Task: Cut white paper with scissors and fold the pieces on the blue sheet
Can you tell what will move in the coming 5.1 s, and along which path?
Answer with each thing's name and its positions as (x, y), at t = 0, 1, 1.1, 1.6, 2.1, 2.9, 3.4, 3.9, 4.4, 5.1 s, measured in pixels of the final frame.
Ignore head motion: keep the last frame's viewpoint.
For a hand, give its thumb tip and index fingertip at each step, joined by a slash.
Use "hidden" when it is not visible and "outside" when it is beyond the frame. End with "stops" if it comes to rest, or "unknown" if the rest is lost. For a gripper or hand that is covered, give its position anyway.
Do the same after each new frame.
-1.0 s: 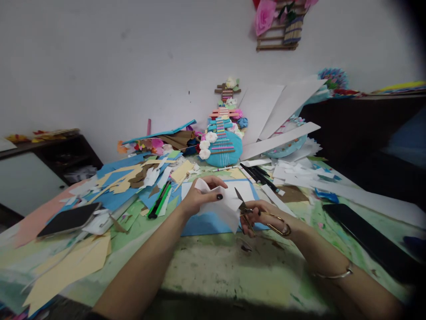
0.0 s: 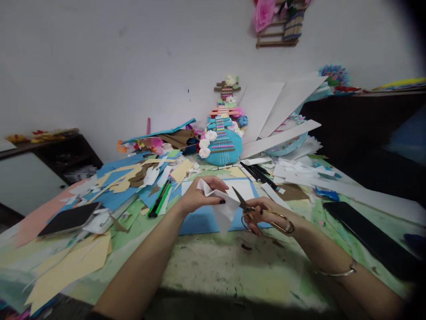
left hand: (224, 201)/(226, 190) (222, 199)/(224, 188) (223, 199)/(224, 188) (224, 202)/(225, 187) (227, 207)/(229, 190) (220, 196)/(221, 185) (221, 195)/(220, 185) (225, 199)/(223, 188) (216, 189)/(217, 188) (218, 192)/(218, 191)
right hand: (255, 211)/(247, 222) (246, 211)/(255, 217) (247, 210)/(255, 217) (250, 208)/(253, 222) (247, 213)/(250, 221) (244, 213)/(255, 216) (250, 211)/(253, 223) (250, 211)/(250, 222) (248, 209)/(255, 218) (251, 212)/(254, 222)

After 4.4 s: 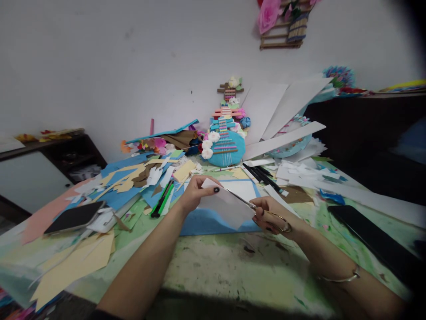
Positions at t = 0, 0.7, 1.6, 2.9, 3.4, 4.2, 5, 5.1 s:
white paper sheet: (228, 206) (228, 209) (229, 210) (228, 210) (230, 212) (226, 219) stops
left hand: (219, 190)/(220, 189) (221, 193)/(221, 192) (226, 199)/(225, 195) (223, 196)/(221, 194) (228, 202)/(227, 197) (234, 207)/(231, 202) (240, 216)/(241, 205) (240, 215)/(241, 205)
right hand: (252, 211)/(258, 220) (255, 214)/(257, 224) (256, 215)/(258, 223) (251, 223)/(241, 208) (251, 222)/(235, 203) (252, 220)/(238, 208) (253, 214)/(239, 210) (254, 215)/(240, 211)

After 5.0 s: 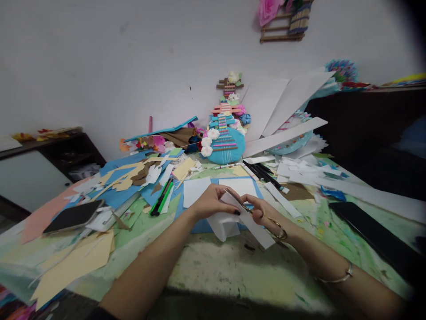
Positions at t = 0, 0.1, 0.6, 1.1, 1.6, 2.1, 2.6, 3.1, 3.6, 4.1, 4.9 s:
gold-handled scissors: (247, 211) (247, 211) (247, 210) (259, 200) (283, 190) (280, 190) (278, 191) (277, 190) (277, 190) (275, 192) (261, 187)
white paper sheet: (225, 220) (225, 220) (224, 221) (222, 218) (206, 207) (197, 193) stops
white paper strip: (261, 234) (261, 234) (259, 236) (263, 224) (283, 211) (283, 211) (283, 211) (283, 211) (283, 211) (283, 211) hidden
white paper sheet: (239, 186) (239, 186) (239, 186) (239, 186) (239, 186) (239, 186) (239, 186) (239, 186) (239, 186) (250, 194) (240, 181)
left hand: (240, 214)/(241, 202) (240, 213)/(241, 203) (240, 215)/(241, 204) (230, 215)/(233, 197) (203, 195)/(202, 184) (200, 183)/(208, 181) (202, 187)/(209, 180) (202, 189)/(208, 178) (228, 185)/(230, 181) (239, 209)/(237, 198) (242, 183)/(235, 181)
right hand: (253, 212)/(239, 208) (254, 213)/(240, 208) (251, 215)/(242, 208) (246, 209)/(243, 191) (281, 192)/(282, 194) (276, 191)/(280, 192) (274, 192)/(277, 193) (274, 193)/(276, 192) (273, 192)/(277, 190) (272, 192)/(276, 191) (249, 197)/(253, 189)

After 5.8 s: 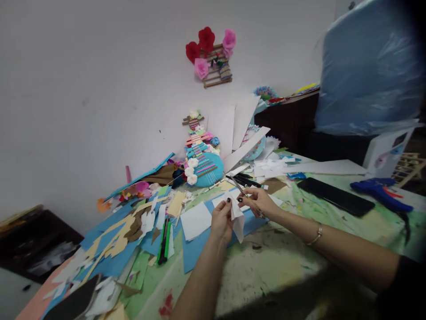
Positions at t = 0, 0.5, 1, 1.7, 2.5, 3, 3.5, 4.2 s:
white paper sheet: (236, 218) (245, 210) (234, 203) (236, 206) (238, 217) stops
left hand: (235, 199)/(231, 201) (237, 201)/(231, 200) (229, 198)/(223, 197) (231, 199)/(226, 198) (230, 204)/(227, 201) (229, 202)/(225, 198) (227, 199)/(225, 200) (235, 206)/(231, 201)

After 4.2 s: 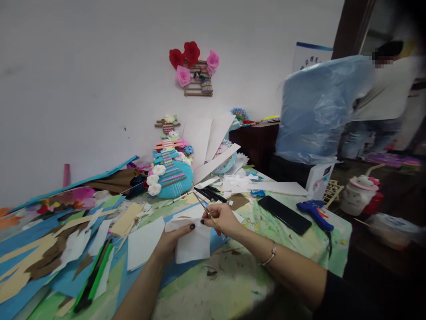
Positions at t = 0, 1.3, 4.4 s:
gold-handled scissors: (210, 215) (209, 225) (209, 229)
white paper sheet: (193, 240) (181, 234) (184, 243)
left hand: (195, 224)/(192, 218) (174, 212)/(175, 213) (185, 231)/(189, 227)
right hand: (202, 223)/(204, 221) (212, 233)/(215, 241) (211, 236)/(210, 250)

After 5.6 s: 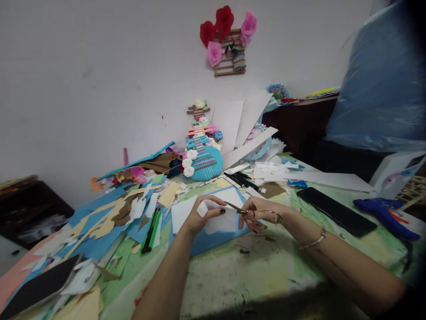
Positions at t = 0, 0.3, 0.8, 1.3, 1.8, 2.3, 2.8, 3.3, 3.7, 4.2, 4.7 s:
left hand: (224, 210)/(223, 206) (222, 209)/(221, 204) (215, 201)/(215, 199) (222, 208)/(223, 203) (225, 210)/(226, 204) (230, 212)/(230, 209) (227, 214)/(227, 203) (217, 205)/(220, 203) (224, 210)/(226, 208) (223, 209)/(223, 210) (223, 209)/(223, 209)
right hand: (246, 221)/(242, 230) (246, 221)/(243, 228) (247, 216)/(244, 225) (240, 215)/(238, 214) (239, 215)/(237, 214) (239, 216)/(236, 210) (238, 214)/(237, 209) (242, 220)/(236, 211) (240, 215)/(233, 213) (241, 220)/(234, 211) unknown

